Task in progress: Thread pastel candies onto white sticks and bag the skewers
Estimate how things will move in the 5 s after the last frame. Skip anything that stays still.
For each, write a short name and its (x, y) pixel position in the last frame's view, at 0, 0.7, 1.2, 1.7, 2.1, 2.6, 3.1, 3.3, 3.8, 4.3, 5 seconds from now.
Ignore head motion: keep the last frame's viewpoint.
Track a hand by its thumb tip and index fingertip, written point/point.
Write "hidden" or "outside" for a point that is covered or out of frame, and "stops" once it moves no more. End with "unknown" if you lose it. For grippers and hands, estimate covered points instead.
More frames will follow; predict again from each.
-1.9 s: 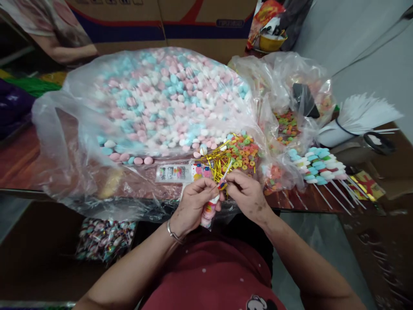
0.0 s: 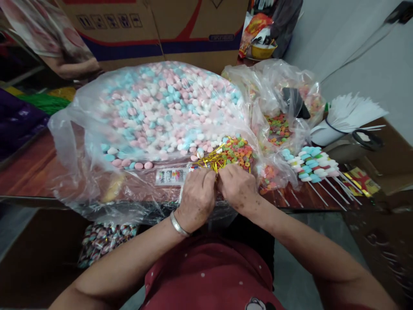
clear printed candy bag: hidden hidden hidden hidden (192, 175) (209, 186) (207, 203) (210, 207) (220, 205) (214, 199) (208, 199)
pastel candy skewer: hidden hidden hidden hidden hidden hidden hidden hidden hidden (313, 172) (253, 187)
left hand: (213, 185)/(218, 185) (184, 188)/(191, 193) unknown
right hand: (221, 176)/(220, 182) (183, 197)/(181, 205) (193, 178)/(192, 183) (198, 166)/(198, 171) (200, 177)/(201, 177) (216, 180)/(215, 185) (221, 184)/(224, 192) (226, 188)/(230, 199) (304, 180)/(296, 178) (323, 190)/(317, 191) (285, 193)/(277, 188)

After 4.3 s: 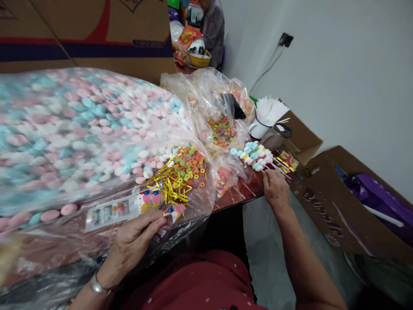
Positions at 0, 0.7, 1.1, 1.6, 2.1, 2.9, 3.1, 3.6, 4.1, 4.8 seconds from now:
clear printed candy bag: (167, 220) (160, 223) (156, 228) (155, 226) (152, 229) (151, 233) stops
pastel candy skewer: (256, 161) (206, 192) (199, 197) (201, 191) (198, 196) (198, 203) (199, 207) (193, 209) (194, 207) (191, 212)
blue candy: hidden (182, 198) (176, 203) (178, 197) (174, 203) (176, 208) (177, 213) (173, 218) (175, 213) hidden
left hand: (165, 220)/(168, 224) (159, 218)/(163, 225) (156, 219)/(159, 228) (155, 220)/(157, 231) (158, 219)/(155, 233) (160, 220)/(154, 234) (161, 222)/(157, 234) (162, 223)/(159, 233) (161, 224)/(156, 235) (161, 226)/(158, 237)
right hand: (265, 174)/(261, 176) (232, 189)/(225, 187) (224, 191)/(217, 190) (226, 187)/(218, 186) (225, 190)/(218, 189) (226, 195)/(218, 195) (225, 196)/(220, 196) (220, 195)/(215, 197) (219, 194)/(214, 195) (213, 197)/(212, 200)

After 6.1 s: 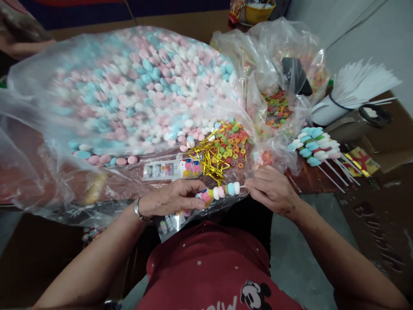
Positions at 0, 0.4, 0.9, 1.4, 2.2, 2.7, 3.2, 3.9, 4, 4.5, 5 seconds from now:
clear printed candy bag: (183, 214) (185, 217) (178, 230) (177, 201) (194, 195) (195, 195) (186, 167) (190, 168) (192, 169) (161, 171) (161, 171)
pastel candy skewer: (221, 192) (215, 202) (214, 209) (208, 201) (220, 183) (227, 185) (243, 174) (237, 171) (238, 171) (240, 172) (232, 176)
blue candy: hidden hidden hidden (182, 198) (196, 193) (197, 193) (186, 165) (211, 166) (211, 166) (212, 165) (213, 163)
left hand: (208, 205)/(205, 203) (214, 213)/(215, 204) (222, 222)/(230, 199) (188, 146)/(195, 147) (196, 201)/(199, 187) (197, 199)/(198, 190) (181, 172)/(181, 168) (182, 157)/(179, 157) (191, 159)/(189, 153) (206, 162)/(212, 153) (213, 163)/(213, 158)
right hand: (249, 185)/(247, 189) (242, 197)/(244, 206) (236, 209)/(234, 215) (232, 208)/(231, 217) (241, 196)/(237, 204) (250, 196)/(246, 200) (262, 189)/(257, 191) (258, 188)/(251, 191) (258, 188)/(252, 190) (260, 189)/(252, 192) (253, 190)/(245, 193)

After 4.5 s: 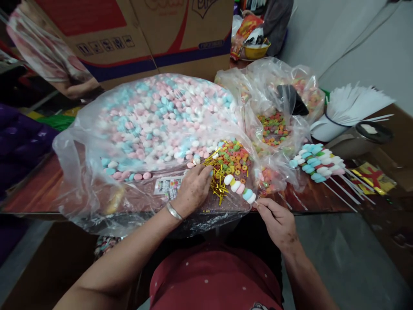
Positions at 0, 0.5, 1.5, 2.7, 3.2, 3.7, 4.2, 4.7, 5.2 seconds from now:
clear printed candy bag: (170, 185) (170, 185) (170, 185) (193, 189) (204, 203) (201, 204) (194, 202) (195, 205) (195, 207)
pastel candy skewer: (239, 188) (230, 191) (222, 196) (236, 164) (235, 180) (225, 168) (234, 194) stops
blue candy: (212, 180) (212, 179) (206, 190) (234, 147) (232, 169) (213, 154) (215, 190) (215, 192) (215, 195)
left hand: (208, 178)/(214, 170) (212, 179)/(213, 175) (208, 195)/(211, 191) (198, 189)/(197, 195) (209, 200)/(205, 207) (201, 200)/(203, 205) (192, 202)/(197, 204) (194, 204)/(202, 202) (195, 204)/(200, 208)
right hand: (258, 205)/(252, 208) (251, 205)/(245, 208) (244, 208)/(239, 211) (220, 192)/(220, 182) (218, 195)/(218, 199) (234, 189)/(231, 195) (258, 197)/(252, 202) stops

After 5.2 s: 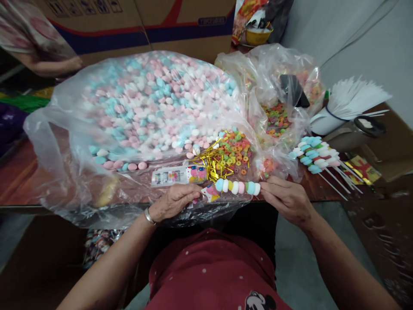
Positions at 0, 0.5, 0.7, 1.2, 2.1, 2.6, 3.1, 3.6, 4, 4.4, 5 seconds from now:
clear printed candy bag: (202, 197) (200, 202) (200, 199) (201, 196) (197, 177) (199, 175) (192, 170) (190, 167) (190, 170) (184, 169) (185, 170)
pastel candy skewer: (238, 187) (234, 200) (231, 196) (224, 197) (214, 192) (212, 188) (211, 187) (206, 186) (205, 188) (205, 186) (202, 188)
blue candy: (219, 185) (215, 203) hidden hidden hidden (200, 175) (198, 176) (194, 172) (193, 174) (190, 177) (190, 177)
left hand: (199, 195)/(202, 199) (204, 195)/(202, 204) (205, 193)/(203, 201) (207, 192)/(205, 196) (208, 176)/(205, 168) (210, 171)/(215, 178) (188, 166)/(194, 162) (207, 165)/(206, 166) (190, 163)/(194, 158) (186, 155)/(195, 162) (180, 155)/(193, 163)
right hand: (262, 190)/(254, 190) (261, 195)/(253, 197) (257, 194)/(253, 198) (248, 202)/(238, 195) (233, 208)/(224, 192) (221, 205)/(219, 212) (227, 205)/(222, 204) (215, 203)/(214, 210) (218, 205)/(217, 212) (221, 203)/(217, 208) (215, 204)/(217, 216)

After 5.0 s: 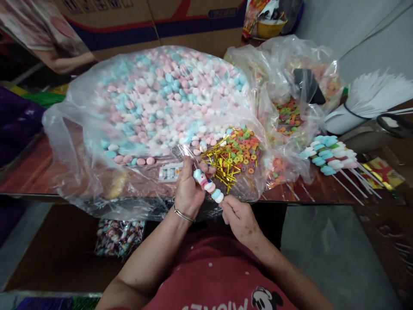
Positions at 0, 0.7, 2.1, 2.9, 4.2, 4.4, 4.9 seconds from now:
clear printed candy bag: (193, 167) (203, 164) (205, 175) (204, 177) (202, 188) (187, 174) (198, 174)
pastel candy skewer: (209, 186) (211, 190) (209, 200) (208, 202) (203, 201) (196, 188) (206, 186)
left hand: (188, 152)/(201, 160) (203, 168)/(218, 181) (211, 175)/(214, 187) (209, 178)/(213, 188) (209, 178)/(210, 181) (196, 165)/(195, 171) (197, 169)/(208, 167)
right hand: (222, 202)/(223, 215) (213, 210)/(211, 219) (216, 199)/(214, 201) (215, 201)/(214, 205) (217, 215)/(214, 213) (214, 229)/(218, 235) (217, 206)/(222, 221)

